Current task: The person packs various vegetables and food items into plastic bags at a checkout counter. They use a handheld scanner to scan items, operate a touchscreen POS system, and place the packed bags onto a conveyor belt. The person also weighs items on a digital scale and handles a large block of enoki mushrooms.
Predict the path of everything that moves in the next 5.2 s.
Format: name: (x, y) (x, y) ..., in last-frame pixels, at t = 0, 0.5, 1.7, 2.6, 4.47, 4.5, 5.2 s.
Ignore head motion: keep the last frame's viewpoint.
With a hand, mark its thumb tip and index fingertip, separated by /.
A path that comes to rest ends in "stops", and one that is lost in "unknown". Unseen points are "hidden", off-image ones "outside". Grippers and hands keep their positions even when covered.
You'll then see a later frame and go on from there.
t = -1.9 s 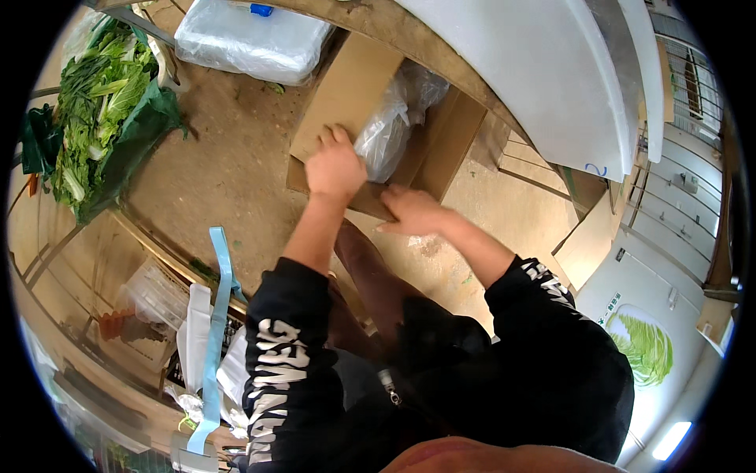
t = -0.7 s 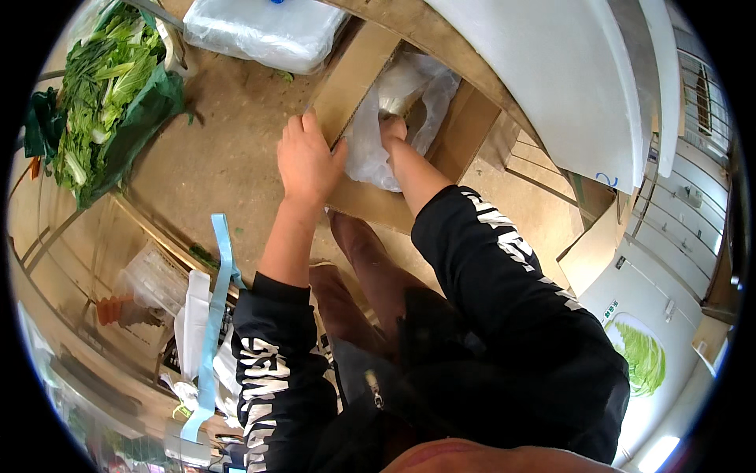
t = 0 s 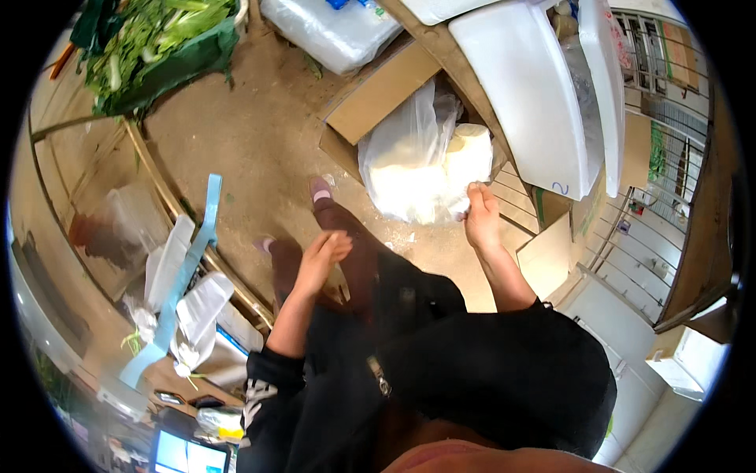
large translucent plastic liner bag: (404, 151) (398, 136) hidden hidden hidden hidden hidden
large clear pack of enoki mushrooms: (439, 175) (456, 191) (155, 356) (165, 391) stops
left hand: (332, 235)/(340, 233) (366, 167)/(357, 169) (140, 441)/(146, 435) (157, 401)/(152, 411) (189, 443)/(178, 452) (190, 443)/(179, 453) (189, 464)/(186, 464)
right hand: (475, 182)/(465, 187) (508, 219)/(499, 218) (170, 336)/(167, 333) (135, 454)/(145, 449) (179, 247)/(177, 232) (182, 250)/(177, 236) (202, 297)/(212, 295)

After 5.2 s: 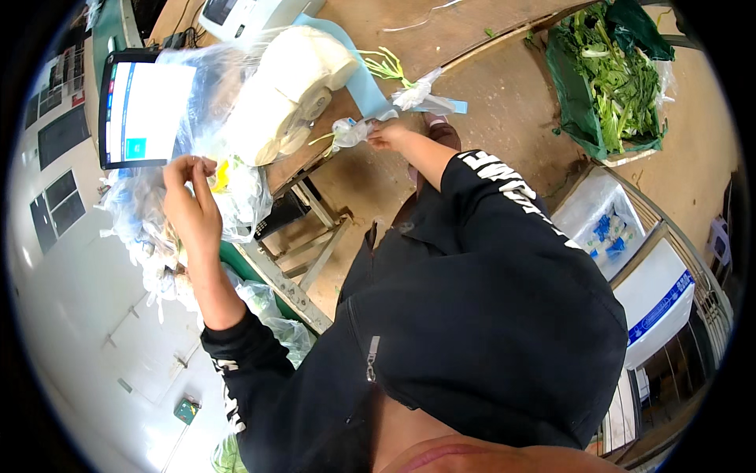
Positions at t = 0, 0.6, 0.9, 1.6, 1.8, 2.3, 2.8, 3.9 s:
large clear pack of enoki mushrooms: (283, 92) (283, 92) (283, 92) (283, 92) (276, 91) (286, 84) (301, 80) (292, 87)
small white plastic bag: hidden (390, 116) (417, 129) (260, 230) (278, 257) (253, 279) (251, 245) (168, 256)
large clump of enoki mushrooms: hidden hidden hidden hidden hidden hidden (274, 125) (174, 23)
left hand: (195, 166)/(190, 161) (319, 253)/(312, 242) (368, 232)/(345, 205) (278, 246)/(285, 236) (268, 280)/(279, 269) (262, 277)/(262, 269) (263, 236)/(262, 232) (162, 235)/(159, 229)
right hand: (372, 119)/(372, 128) (378, 116)/(381, 122) (446, 105)/(447, 116) (164, 115)/(147, 114) (226, 84)/(230, 86) (271, 130)/(240, 146) (282, 139)/(272, 142) outside

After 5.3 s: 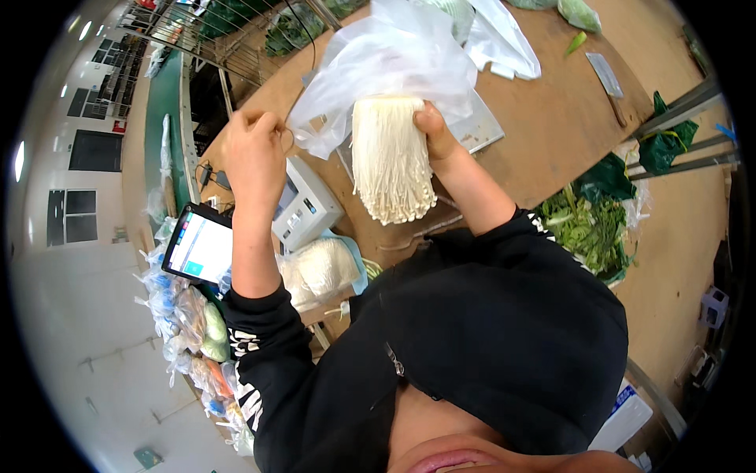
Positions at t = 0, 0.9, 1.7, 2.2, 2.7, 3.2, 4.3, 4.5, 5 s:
large clear pack of enoki mushrooms: (315, 272) (315, 272) (315, 272) (305, 269) (324, 258) (338, 256) (316, 254) (316, 255) (312, 261)
small white plastic bag: (384, 65) (443, 61) (396, 109) stops
large clump of enoki mushrooms: (391, 157) (439, 101) (388, 94) (388, 94) hidden hidden hidden hidden hidden
left hand: (274, 130)/(279, 124) (394, 67)/(400, 71) (341, 167)/(339, 161) (298, 305)/(287, 306) (291, 339)/(284, 337) (307, 320)/(304, 318) (320, 287)/(300, 287) (323, 286)/(304, 288) (317, 291)/(300, 289)
right hand: (411, 119)/(368, 102) (461, 69)/(436, 67) (432, 89)/(438, 71) (267, 257)/(248, 259) (296, 277)/(296, 273) (315, 281)/(315, 278) (316, 275)/(298, 283) (317, 275)/(300, 283) (305, 276)/(296, 286)

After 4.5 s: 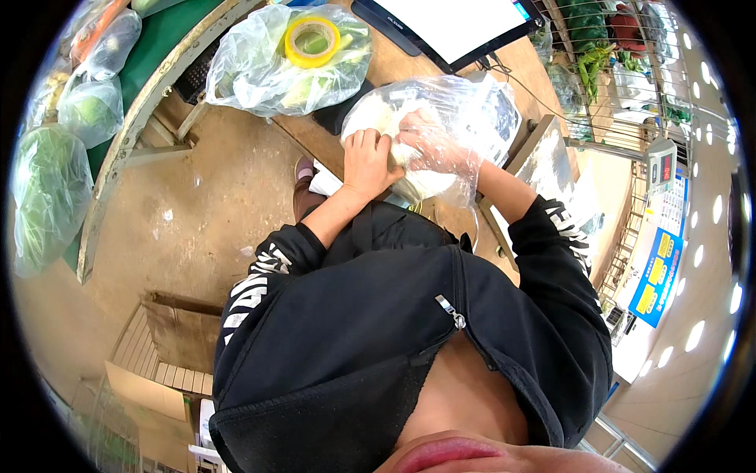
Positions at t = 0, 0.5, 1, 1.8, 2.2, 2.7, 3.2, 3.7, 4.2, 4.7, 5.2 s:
large clear pack of enoki mushrooms: (416, 140) (415, 141) (418, 143) (422, 141) (419, 135) (419, 141) (419, 141) (419, 141) (410, 125) (400, 148) (393, 144)
small white plastic bag: (581, 197) (581, 197) (581, 197) (581, 197) (581, 197) (581, 197) (550, 235) (556, 219) stops
small clump of enoki mushrooms: (404, 151) (404, 149) (401, 152) (412, 134) (484, 100) (557, 260) (529, 205) (554, 225) stops
left hand: (397, 167)/(388, 143) (391, 164)/(385, 137) (388, 157)/(384, 137) (400, 157)/(387, 141) (393, 158)/(380, 134) (526, 248)/(544, 219) (548, 202)/(544, 191) (528, 223)/(540, 209) (425, 206)/(431, 189) (414, 209)/(417, 204) (392, 170)/(389, 137)
right hand: (415, 161)/(401, 141) (416, 149)/(397, 137) (406, 144)/(396, 138) (413, 142)/(404, 130) (477, 103)/(479, 91) (575, 268)/(571, 265) (550, 222)/(540, 214) (575, 247)/(577, 243) (498, 201)/(496, 190) (404, 150)/(403, 149) (388, 147)/(387, 140)

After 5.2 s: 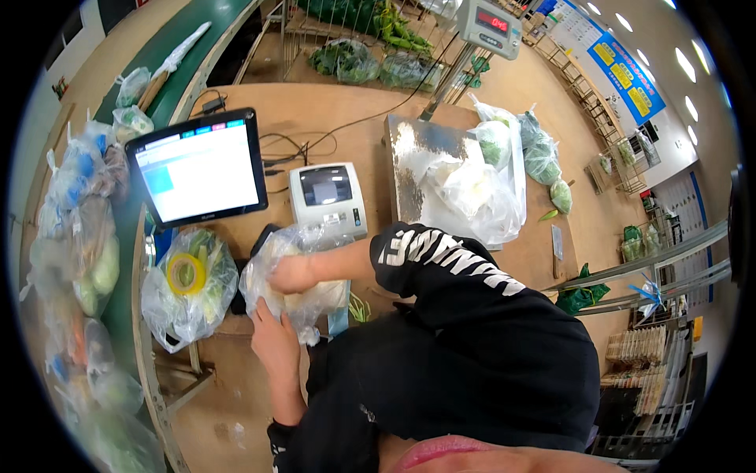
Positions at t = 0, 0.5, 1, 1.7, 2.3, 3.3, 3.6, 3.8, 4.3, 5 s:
large clear pack of enoki mushrooms: (298, 281) (305, 277) (304, 277) (299, 276) (298, 278) (338, 259) stops
small white plastic bag: (470, 199) (470, 199) (470, 199) (470, 199) (470, 199) (470, 199) (486, 199) stops
small clump of enoki mushrooms: hidden (289, 284) (290, 283) (288, 274) (287, 277) (507, 248) (461, 199) (450, 203) (480, 208) (480, 208)
left hand: (286, 315)/(265, 298) (292, 299)/(272, 285) (293, 295)/(273, 284) (295, 295)/(275, 281) (296, 293)/(278, 283) (456, 237)/(428, 198) (457, 193)/(449, 190) (455, 187)/(444, 183) (451, 215)/(431, 191) (472, 198)/(468, 198)
right hand: (294, 288)/(289, 284) (297, 296)/(278, 283) (299, 294)/(274, 280) (294, 273)/(282, 260) (296, 281)/(283, 272) (526, 218)/(520, 218) (481, 183)/(473, 182) (474, 186)/(470, 191) (512, 85)/(517, 74) (483, 159)/(495, 124)

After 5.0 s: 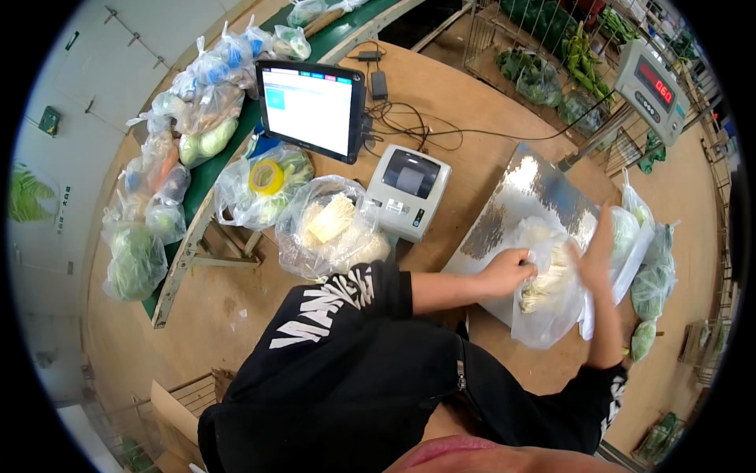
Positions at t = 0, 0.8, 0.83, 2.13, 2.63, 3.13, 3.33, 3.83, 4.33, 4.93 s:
small white plastic bag: (547, 284) (546, 299) (546, 301) (515, 279) (515, 279) (515, 279) (515, 279) (515, 279) (515, 279) (511, 272)
small white printed label: hidden hidden hidden hidden hidden (391, 231) (389, 231) (393, 229) (394, 251) hidden
left hand: (536, 270)/(535, 267) (574, 273)/(576, 275) (571, 281)/(574, 285) (458, 228)/(452, 227) (380, 269)/(384, 252) (371, 293)/(377, 284) (363, 297)/(370, 290) (356, 293)/(362, 289) (360, 289)/(366, 285) (380, 307)/(387, 303)
right hand: (578, 237)/(612, 206) (591, 285)/(591, 258) (586, 286)/(589, 258) (566, 319)/(562, 315) (404, 243)/(397, 241) (400, 231)/(398, 230) (405, 233)/(401, 228) (404, 231)/(402, 226) (401, 252)/(401, 249) (512, 289)/(523, 286)

